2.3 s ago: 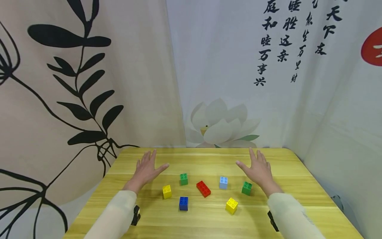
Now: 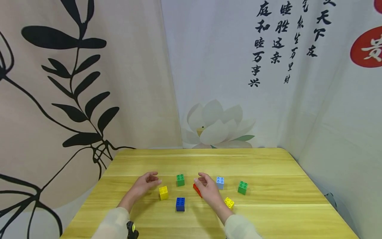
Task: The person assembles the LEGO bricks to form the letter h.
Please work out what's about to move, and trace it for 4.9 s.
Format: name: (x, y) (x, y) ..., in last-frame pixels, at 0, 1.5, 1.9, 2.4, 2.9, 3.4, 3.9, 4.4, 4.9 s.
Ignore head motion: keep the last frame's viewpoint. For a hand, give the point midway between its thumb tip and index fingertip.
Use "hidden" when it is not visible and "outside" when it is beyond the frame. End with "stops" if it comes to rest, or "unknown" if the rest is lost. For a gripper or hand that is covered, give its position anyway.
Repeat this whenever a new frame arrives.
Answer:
yellow square brick: (164, 193) (164, 192) (164, 192) (164, 192) (163, 192) (164, 191) (169, 186) (175, 185) (178, 185)
dark blue square brick: (180, 204) (181, 204) (180, 204) (180, 204) (185, 203) (189, 203) stops
left hand: (156, 176) (159, 191) (159, 192) (159, 192) (159, 192) (159, 190) (164, 185) (170, 183) (173, 183)
right hand: (192, 176) (180, 200) (179, 201) (179, 201) (183, 201) (187, 201) stops

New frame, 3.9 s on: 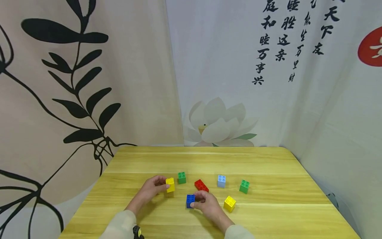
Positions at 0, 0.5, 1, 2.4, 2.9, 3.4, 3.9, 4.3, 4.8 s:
yellow square brick: (170, 185) (176, 183) (179, 184) (188, 193) stops
left hand: (165, 182) (171, 181) (175, 181) (184, 190) (186, 191) stops

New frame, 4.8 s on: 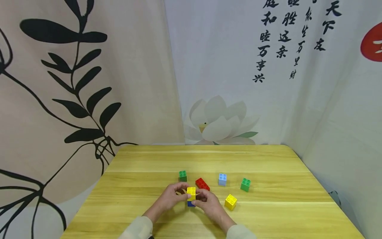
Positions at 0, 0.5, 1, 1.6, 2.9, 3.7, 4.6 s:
left hand: (188, 191) (188, 191) (187, 191) (187, 190) (184, 187) (180, 172) (194, 163)
right hand: (189, 197) (189, 197) (189, 197) (189, 196) (190, 194) (195, 184) (221, 164)

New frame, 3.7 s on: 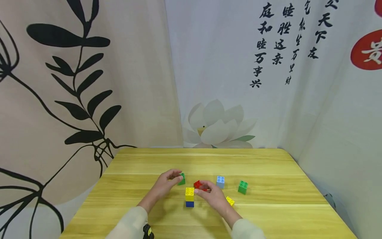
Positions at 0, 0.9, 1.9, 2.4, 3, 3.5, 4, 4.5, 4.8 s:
yellow square brick: (230, 201) (230, 201) (230, 201) (230, 201) (229, 204) (229, 203) (227, 203) (223, 195) (223, 189)
green square brick: (243, 187) (243, 187) (243, 187) (243, 187) (243, 187) (243, 187) (242, 188) (240, 191) (236, 192)
left hand: (179, 174) (193, 165) (222, 191) (224, 199) (226, 203) (226, 204) (224, 204) (220, 195) (219, 187)
right hand: (194, 185) (219, 166) (244, 175) (243, 182) (242, 184) (242, 185) (241, 186) (237, 189) (235, 190)

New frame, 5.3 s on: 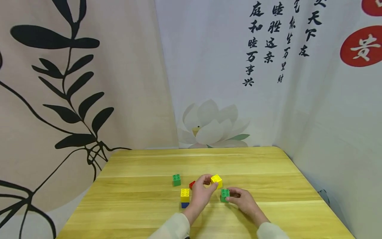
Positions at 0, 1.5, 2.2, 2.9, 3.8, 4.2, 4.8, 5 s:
yellow square brick: (217, 181) (222, 191) stops
green square brick: (225, 195) (220, 201) stops
left hand: (212, 180) (218, 189) stops

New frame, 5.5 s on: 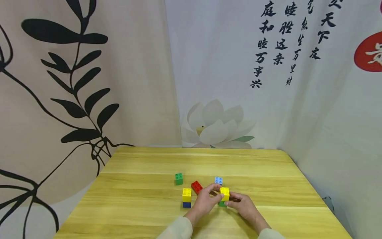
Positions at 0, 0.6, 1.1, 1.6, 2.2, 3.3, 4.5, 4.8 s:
left hand: (220, 191) (217, 186) (214, 169) (196, 159) (184, 158) (175, 173) (181, 186) (182, 188)
right hand: (221, 197) (221, 198) (223, 197) (224, 195) (227, 185) (221, 170) (199, 176) (197, 181)

